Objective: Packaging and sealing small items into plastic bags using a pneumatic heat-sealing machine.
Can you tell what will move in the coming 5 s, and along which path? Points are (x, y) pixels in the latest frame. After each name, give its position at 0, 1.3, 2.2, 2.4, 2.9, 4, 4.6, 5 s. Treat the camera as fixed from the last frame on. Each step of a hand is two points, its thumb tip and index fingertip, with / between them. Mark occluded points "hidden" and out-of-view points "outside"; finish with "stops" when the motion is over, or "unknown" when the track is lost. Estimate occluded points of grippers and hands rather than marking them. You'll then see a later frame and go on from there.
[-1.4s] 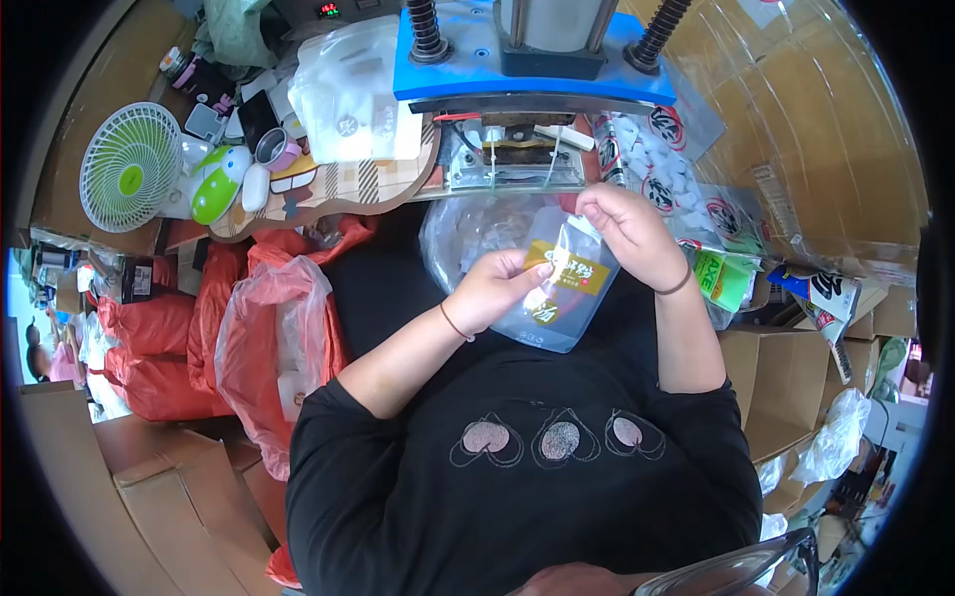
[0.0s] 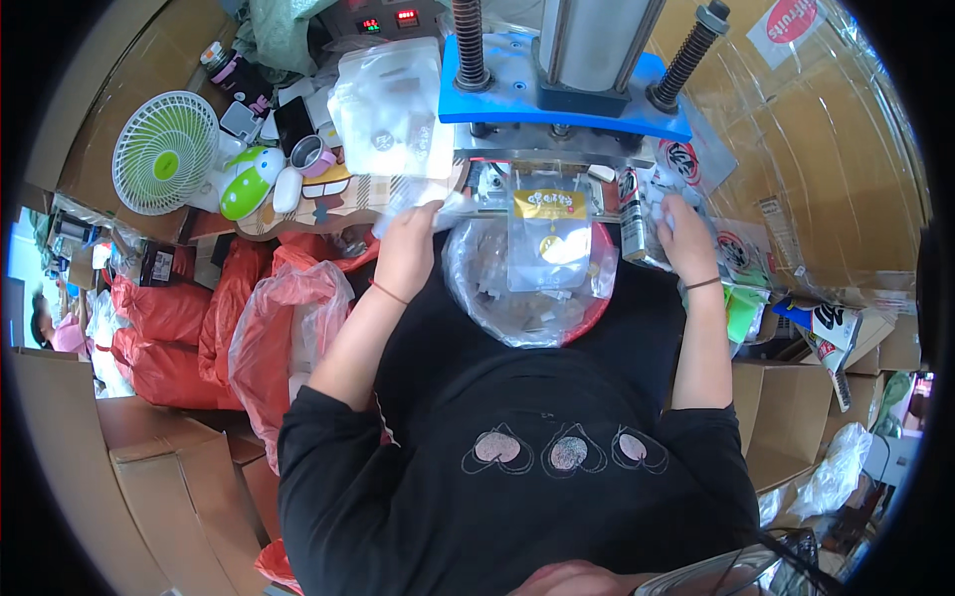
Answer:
clear pouch with gold label: (425, 215) (543, 225) hidden hidden hidden hidden hidden hidden
clear pouch with gold label: hidden (390, 114) (579, 266) (578, 291) (546, 232) hidden hidden hidden
clear pouch with gold label: hidden hidden hidden hidden hidden (560, 290) (547, 233) (550, 228)
clear pouch with gold label: hidden hidden hidden hidden hidden hidden (388, 116) (430, 171)
white plastic spout: hidden hidden (592, 211) (604, 240) hidden hidden hidden hidden
left hand: (439, 226)/(444, 209) (529, 206)/(519, 195) (542, 271)/(539, 276) (561, 282)/(569, 290) (543, 222)/(545, 215) (552, 283)/(558, 291) (538, 225)/(545, 220) (448, 215)/(442, 176)
right hand: (663, 221)/(669, 208) (652, 225)/(647, 198) (599, 218)/(604, 216) (606, 228)/(609, 230) (656, 227)/(655, 210) (587, 227)/(583, 216) (648, 211)/(643, 186) (661, 213)/(657, 197)

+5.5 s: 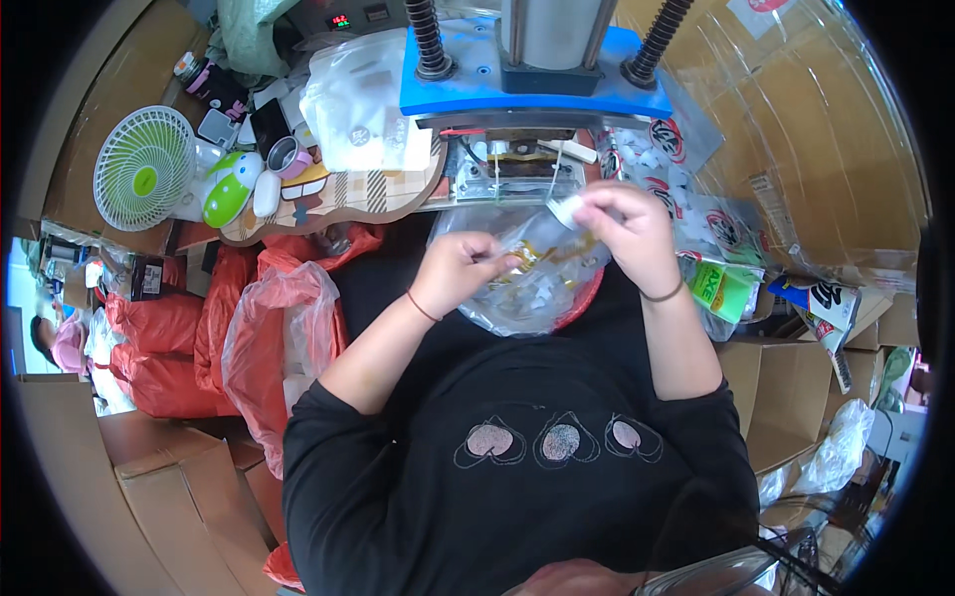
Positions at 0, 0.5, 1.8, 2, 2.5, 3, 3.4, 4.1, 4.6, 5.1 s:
clear pouch with gold label: hidden hidden (542, 287) (548, 287) (536, 204) (790, 267) (790, 267) hidden hidden hidden
clear pouch with gold label: hidden hidden hidden hidden (376, 108) (486, 165) (578, 224) (541, 234) (506, 195) (506, 195)
clear pouch with gold label: hidden hidden hidden hidden hidden hidden hidden (371, 111) (358, 112) (511, 249)
white plastic spout: (566, 210) (543, 180) hidden hidden hidden hidden hidden hidden hidden hidden
white plastic spout: hidden hidden (564, 238) (571, 228) (536, 146) hidden hidden hidden hidden hidden
white plastic spout: hidden hidden hidden hidden hidden hidden hidden (659, 201) (597, 223) (541, 204)
left hand: (508, 265)/(500, 267) (532, 255)/(540, 252) (535, 286)/(542, 290) (545, 297)/(553, 296) (532, 213)/(539, 212) (438, 160)/(425, 119) (526, 235)/(527, 236) (533, 245)/(541, 236) (408, 171)/(384, 131) (488, 253)/(485, 256)
right hand: (576, 218)/(575, 207) (628, 194)/(627, 186) (568, 226)/(568, 223) (623, 210)/(628, 175) (640, 192)/(642, 168) (699, 180)/(708, 164) (707, 239)/(705, 235) (651, 203)/(651, 185) (600, 221)/(600, 214) (545, 205)/(546, 199)

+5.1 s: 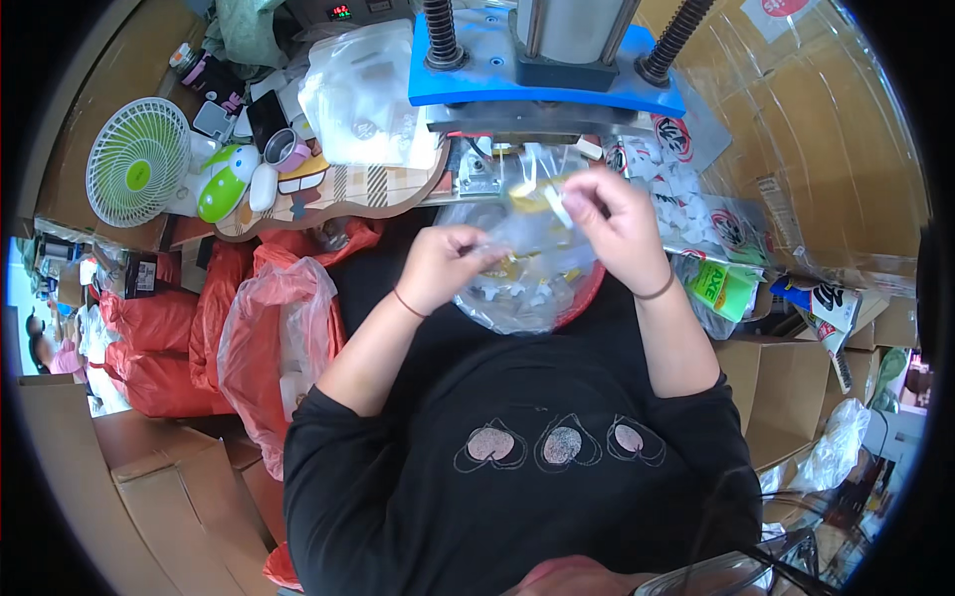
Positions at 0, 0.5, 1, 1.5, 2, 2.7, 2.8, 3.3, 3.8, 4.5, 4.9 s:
clear pouch with gold label: (525, 250) (554, 289) (558, 262) (541, 216) (541, 216) hidden hidden hidden hidden hidden hidden
clear pouch with gold label: hidden hidden (369, 108) (369, 108) (462, 212) (588, 284) (565, 255) (539, 209) (539, 209) hidden hidden
clear pouch with gold label: hidden hidden hidden hidden hidden hidden (378, 99) (364, 99) (525, 237) (539, 214) (532, 211)
white plastic spout: (558, 204) (563, 224) (563, 199) hidden hidden hidden hidden hidden hidden hidden hidden
white plastic spout: hidden hidden hidden hidden (674, 196) (610, 218) (573, 187) hidden hidden hidden hidden
white plastic spout: hidden hidden hidden hidden hidden hidden hidden (642, 225) (588, 213) (536, 143) hidden
left hand: (498, 253)/(494, 256) (554, 278)/(556, 288) (556, 276)/(566, 260) (423, 151)/(392, 130) (447, 217)/(453, 223) (579, 279)/(589, 281) (558, 261)/(567, 251) (420, 153)/(391, 110) (491, 241)/(487, 243) (536, 213)/(542, 205) (403, 168)/(380, 129)
right hand: (563, 206)/(563, 199) (580, 213)/(580, 208) (646, 199)/(648, 178) (653, 247)/(652, 236) (672, 194)/(673, 185) (619, 209)/(615, 180) (650, 185)/(655, 167) (633, 228)/(623, 212) (573, 234)/(573, 205) (658, 215)/(657, 198) (666, 206)/(667, 190)

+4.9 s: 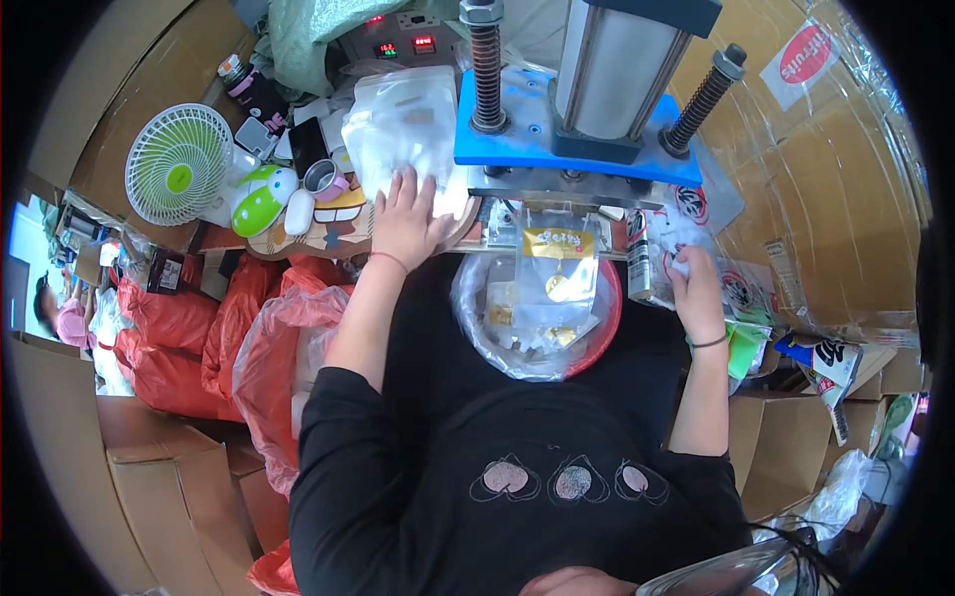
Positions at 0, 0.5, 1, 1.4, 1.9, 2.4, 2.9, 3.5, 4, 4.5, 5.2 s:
clear pouch with gold label: (410, 152) (547, 289) (577, 318) (563, 267) (563, 267) hidden hidden hidden hidden hidden hidden
clear pouch with gold label: hidden hidden hidden (417, 143) (486, 241) (580, 326) (587, 316) (571, 257) (571, 257) hidden hidden
clear pouch with gold label: hidden hidden hidden hidden hidden hidden hidden (420, 127) (509, 251) (594, 331) (563, 269)
clear pouch with gold label: hidden hidden hidden hidden hidden hidden hidden hidden hidden (444, 137) (415, 137)
white plastic spout: (679, 267) (595, 275) (597, 265) hidden hidden hidden hidden hidden hidden hidden hidden
white plastic spout: hidden hidden hidden hidden (690, 245) (608, 271) (612, 261) hidden hidden hidden hidden
left hand: (446, 217)/(429, 178) (517, 290)/(514, 293) (567, 331)/(575, 327) (527, 249)/(519, 231) (464, 251)/(470, 249) (570, 319)/(575, 325) (583, 318)/(592, 315) (484, 190)/(461, 173) (493, 262)/(497, 268) (585, 317)/(593, 326) (470, 203)/(446, 161)
right hand: (676, 271)/(678, 256) (604, 283)/(607, 272) (647, 253)/(650, 231) (677, 264)/(682, 246) (688, 251)/(693, 238) (614, 266)/(615, 261) (635, 258)/(630, 241) (681, 282)/(696, 268) (686, 255)/(686, 249) (626, 271)/(620, 264) (678, 270)/(680, 251)

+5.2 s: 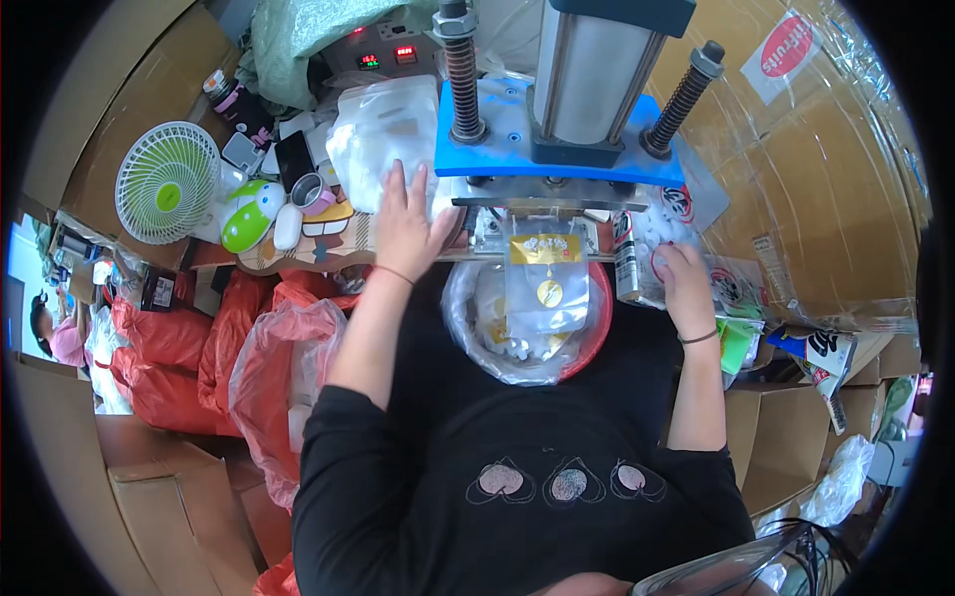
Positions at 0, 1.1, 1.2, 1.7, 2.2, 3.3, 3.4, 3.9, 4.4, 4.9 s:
clear pouch with gold label: (391, 153) (549, 286) (545, 276) (547, 276) hidden hidden hidden hidden hidden hidden
clear pouch with gold label: hidden hidden (406, 169) (460, 242) (564, 314) (544, 282) (545, 279) (545, 279) hidden hidden
clear pouch with gold label: hidden hidden hidden hidden hidden hidden (401, 171) (479, 273) (559, 346) (538, 289)
left hand: (450, 216)/(424, 175) (545, 296)/(553, 287) (541, 276)/(549, 266) (450, 274)/(459, 236) (534, 320)/(525, 322) (539, 276)/(544, 269) (497, 252)/(483, 232) (460, 273)/(464, 280) (555, 336)/(561, 341) (513, 261)/(505, 245)
right hand: (662, 270)/(663, 251) (649, 267)/(647, 248) (650, 280)/(651, 260) (657, 263)/(665, 248) (583, 270)/(583, 267) (627, 305)/(639, 284) (633, 306)/(641, 289) (633, 276)/(639, 272) (583, 287)/(577, 284) (615, 304)/(612, 280)

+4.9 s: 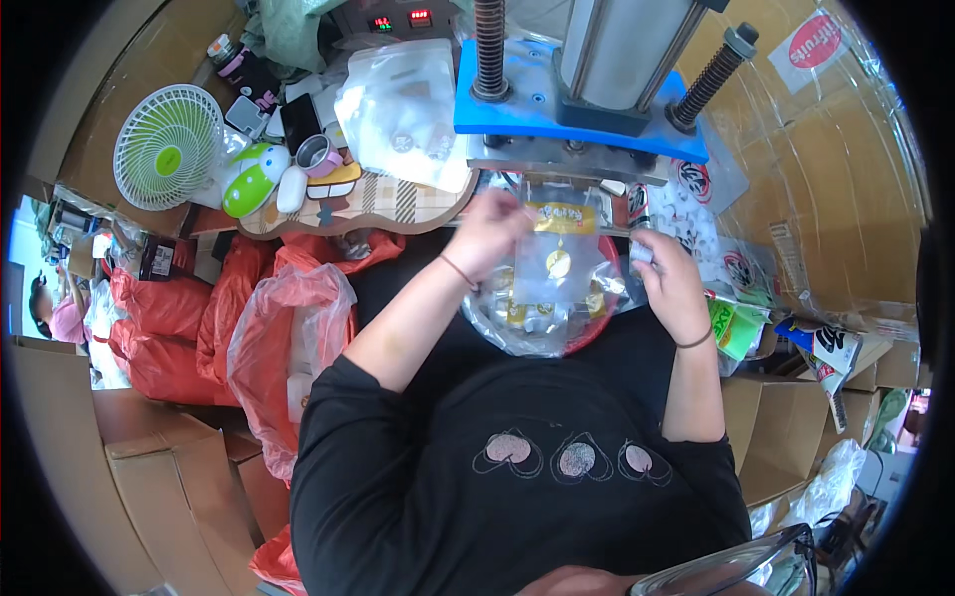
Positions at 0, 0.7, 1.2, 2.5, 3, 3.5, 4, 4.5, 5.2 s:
clear pouch with gold label: (410, 124) (553, 265) (574, 278) hidden hidden hidden hidden hidden hidden
clear pouch with gold label: hidden hidden (413, 115) (566, 306) (562, 237) (562, 237) hidden hidden hidden
clear pouch with gold label: hidden hidden hidden hidden (404, 116) (483, 213) (577, 338) (569, 231) (579, 243)
clear pouch with gold label: hidden hidden hidden hidden hidden hidden hidden (402, 103) (477, 233)
white plastic spout: (642, 252) (596, 232) (585, 219) hidden hidden hidden hidden hidden hidden
white plastic spout: hidden hidden hidden hidden hidden (654, 246) (610, 267) hidden hidden
left hand: (533, 214)/(524, 198) (522, 268)/(518, 271) (568, 285)/(576, 284) (560, 292)/(569, 300) (530, 216)/(512, 204) (457, 225)/(461, 219) (563, 311)/(568, 320) (558, 233)/(566, 223) (445, 242)/(455, 236)
right hand: (640, 266)/(638, 240) (601, 236)/(601, 226) (655, 221)/(656, 197) (598, 245)/(594, 242) (669, 243)/(672, 223) (661, 242)/(658, 235) (619, 257)/(624, 254) (677, 229)/(677, 209) (694, 256)/(695, 248)

